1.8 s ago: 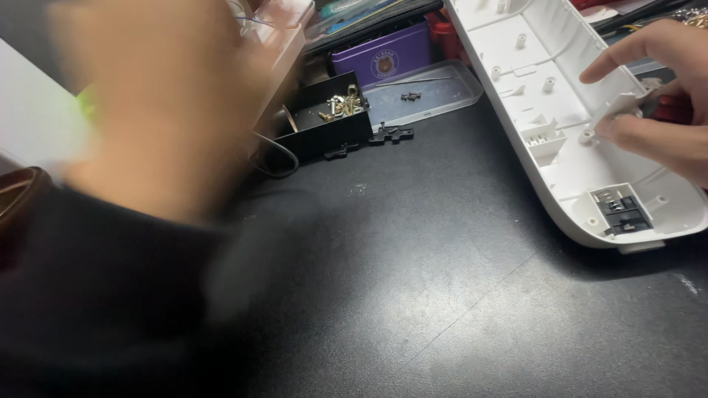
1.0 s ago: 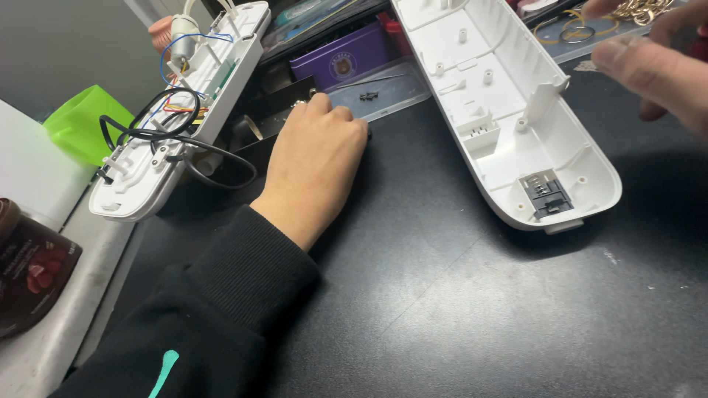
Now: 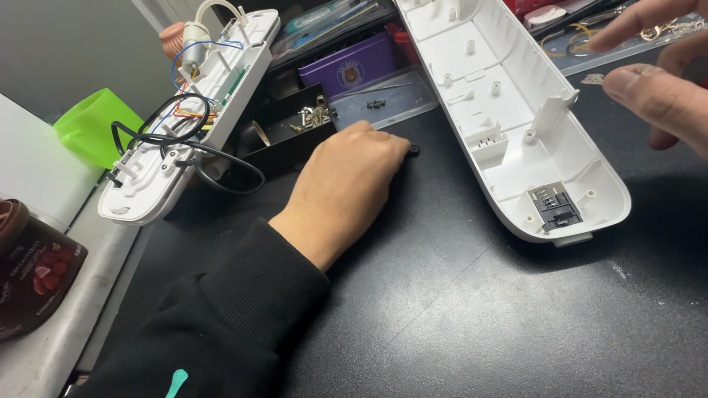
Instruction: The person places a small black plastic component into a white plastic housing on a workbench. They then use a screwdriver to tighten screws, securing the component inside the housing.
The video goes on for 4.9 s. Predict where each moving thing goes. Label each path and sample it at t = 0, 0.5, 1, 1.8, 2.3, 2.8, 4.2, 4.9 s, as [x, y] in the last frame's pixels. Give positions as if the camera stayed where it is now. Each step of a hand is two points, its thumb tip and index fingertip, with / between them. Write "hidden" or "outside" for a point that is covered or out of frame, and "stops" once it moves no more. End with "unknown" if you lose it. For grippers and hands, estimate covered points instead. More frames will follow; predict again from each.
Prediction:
black plastic bracket: [408, 149] [399, 149] [399, 149] [399, 149] [399, 149] [399, 149] [349, 115] [391, 127]
empty white plastic housing: [503, 99] [503, 99] [503, 99] [503, 99] [503, 99] [503, 99] [509, 86] [450, 45]
red-handled screwdriver: hidden hidden hidden outside hidden hidden [653, 134] [533, 74]
left hand: [363, 164]/[383, 172] [320, 136]/[349, 132] [336, 142]/[342, 152] [334, 150]/[361, 158] [400, 150]/[390, 152] [360, 132]/[359, 141] [339, 128]/[325, 125] [377, 138]/[359, 143]
right hand: [608, 71]/[599, 48] [610, 72]/[595, 57] [608, 74]/[595, 54] [606, 78]/[593, 57] [606, 80]/[589, 60] [607, 84]/[591, 58] [588, 150]/[575, 175] [513, 90]/[504, 91]

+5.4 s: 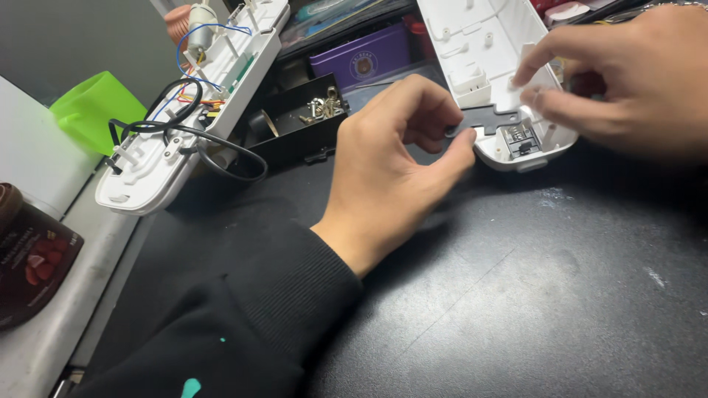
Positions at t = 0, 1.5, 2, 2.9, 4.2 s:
black plastic bracket: [485, 119] [555, 148] [548, 155] stops
empty white plastic housing: [489, 55] [514, 80] [511, 79] stops
red-handled screwdriver: hidden [647, 87] [643, 89] [676, 76] [653, 98]
left hand: [467, 135]/[454, 133] [561, 215]/[530, 117] [550, 203]/[546, 144] [553, 200]/[535, 167] [556, 204]/[535, 158]
right hand: [529, 94]/[525, 81] [572, 168]/[559, 128] [573, 170]/[561, 133] [591, 146]/[581, 143] [586, 162]/[582, 148]

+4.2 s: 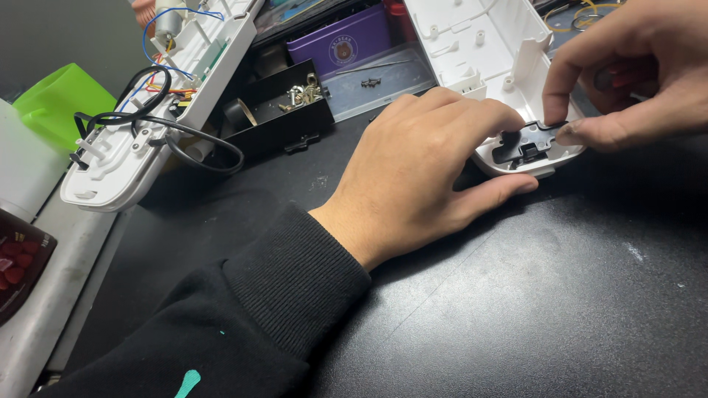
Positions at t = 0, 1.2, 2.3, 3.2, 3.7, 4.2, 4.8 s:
black plastic bracket: [527, 143] [534, 142] [533, 141] [539, 139] [532, 141] [556, 132] [556, 132]
red-handled screwdriver: [628, 76] [626, 74] [646, 66] [651, 65] hidden hidden hidden
left hand: [531, 186]/[510, 140] [537, 183]/[505, 158] [368, 103]/[366, 106] [376, 114]/[380, 119] [548, 49]/outside [535, 133]/[589, 70] [540, 132]/[599, 60]
right hand: [565, 144]/[560, 130] [561, 139]/[556, 131] [575, 109]/[553, 140] [571, 111]/[551, 137] [568, 96]/[548, 134] [563, 91]/[627, 133] [596, 32]/[565, 63]

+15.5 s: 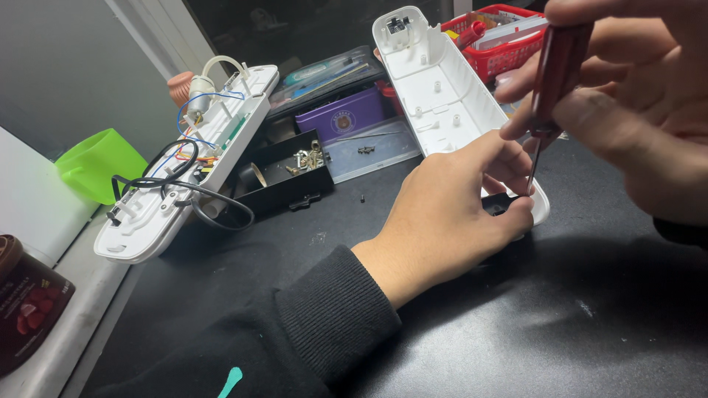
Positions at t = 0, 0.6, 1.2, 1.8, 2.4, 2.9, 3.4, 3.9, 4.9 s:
right hand: [565, 95]/[552, 20] [539, 116]/[571, 13] [526, 135]/[576, 11] [549, 112]/[569, 18] [526, 144]/[564, 20] [544, 109]/[560, 11] [525, 133]/[569, 1] [571, 98]/[560, 9] [550, 116]/[554, 20]

